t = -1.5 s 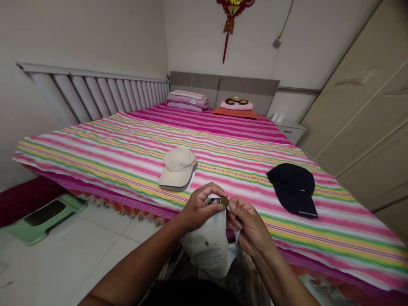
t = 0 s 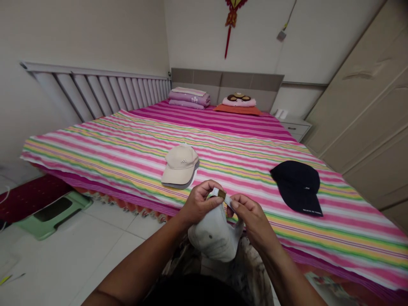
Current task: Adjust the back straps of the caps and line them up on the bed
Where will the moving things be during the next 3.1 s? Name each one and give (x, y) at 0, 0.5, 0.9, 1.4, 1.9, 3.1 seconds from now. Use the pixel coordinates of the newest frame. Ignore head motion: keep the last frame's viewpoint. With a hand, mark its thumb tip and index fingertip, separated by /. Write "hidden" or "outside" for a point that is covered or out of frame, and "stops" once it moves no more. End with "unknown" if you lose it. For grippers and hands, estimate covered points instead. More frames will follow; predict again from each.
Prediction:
white baseball cap with navy logo: (215, 232) (214, 232) (213, 230) (215, 233) (215, 231) (228, 236)
left hand: (224, 200)/(223, 193) (225, 202)/(224, 195) (217, 189)/(221, 195) (224, 194)/(219, 199) (219, 195)/(214, 197) (219, 186)/(216, 188)
right hand: (230, 200)/(231, 208) (230, 200)/(230, 207) (230, 198)/(231, 205) (226, 205)/(226, 204) (227, 203)/(229, 203) (253, 194)/(250, 200)

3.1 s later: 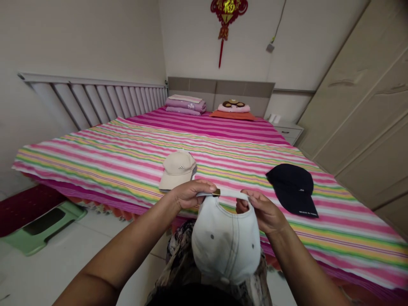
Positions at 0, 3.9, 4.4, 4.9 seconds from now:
white baseball cap with navy logo: (226, 241) (209, 217) (214, 216) (227, 217)
right hand: (249, 198)/(246, 204) (245, 198)/(234, 194) (247, 196)/(242, 190) (255, 197)/(249, 193)

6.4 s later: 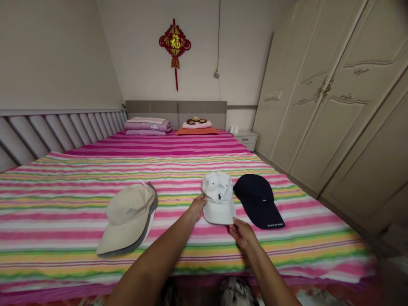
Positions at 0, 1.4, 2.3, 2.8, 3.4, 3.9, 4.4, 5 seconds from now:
beige baseball cap: (127, 216) (127, 216) (127, 216) (119, 190) (170, 259) (173, 303) outside outside
left hand: (211, 202)/(210, 195) (197, 239)/(196, 228) (106, 249)/(109, 251) (106, 220)/(106, 217) outside/(155, 289) (123, 279)/(134, 260) (130, 292)/(143, 280) (146, 287)/(156, 276)
right hand: (233, 216)/(232, 218) (226, 238)/(231, 242) (183, 300)/outside (180, 300)/outside (192, 240)/(185, 235) (212, 280)/(197, 271) outside/(205, 300) (203, 297)/(199, 302)

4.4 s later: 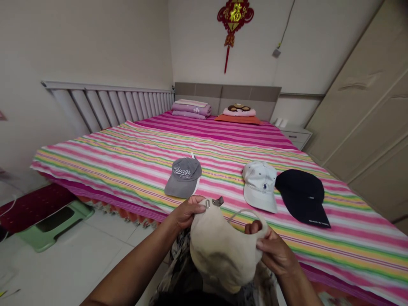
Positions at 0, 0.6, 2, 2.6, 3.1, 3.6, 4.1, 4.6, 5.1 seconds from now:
beige baseball cap: (224, 249) (224, 256) (222, 251) (223, 252) (224, 252) (227, 253) (225, 254) (226, 257) (225, 259)
left hand: (204, 209)/(208, 208) (216, 209)/(219, 209) (223, 222)/(223, 210) (224, 225)/(224, 212) (224, 226)/(225, 213) (226, 225)/(228, 212) (229, 221)/(229, 212) (230, 224)/(229, 213) (230, 228)/(230, 216)
right hand: (259, 243)/(254, 234) (258, 228)/(252, 231) (238, 216)/(242, 227) (234, 220)/(239, 231) (233, 220)/(239, 232) (233, 217)/(239, 229) (232, 218)/(237, 224) (233, 217)/(236, 223) (233, 223)/(241, 222)

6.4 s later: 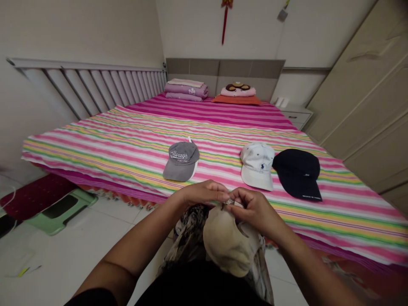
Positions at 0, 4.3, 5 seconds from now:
beige baseball cap: (229, 240) (219, 210) (222, 153)
left hand: (229, 196)/(230, 199) (199, 200)/(201, 194) (208, 154)/(208, 152)
right hand: (227, 207)/(231, 203) (227, 209)/(225, 204) (236, 158)/(236, 156)

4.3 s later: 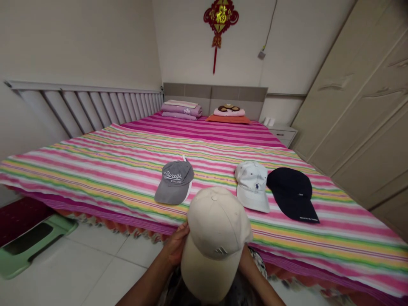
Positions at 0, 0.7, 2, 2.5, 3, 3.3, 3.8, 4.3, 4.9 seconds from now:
beige baseball cap: (215, 240) (217, 173) (218, 182) (219, 181) (220, 176) (221, 178) (221, 182) stops
left hand: (193, 227)/(196, 220) (203, 174)/(203, 172) (206, 188)/(203, 182) (207, 189)/(205, 183) (209, 185)/(207, 178) (211, 186)/(207, 180) (211, 189)/(207, 185) (219, 203)/(210, 187) (214, 202)/(209, 189)
right hand: (224, 238)/(221, 232) (231, 179)/(231, 176) (258, 205)/(260, 205) (259, 206)/(263, 204) (229, 189)/(233, 187) (230, 193)/(235, 190) (233, 199)/(236, 199) (254, 205)/(256, 208) (275, 216)/(276, 217)

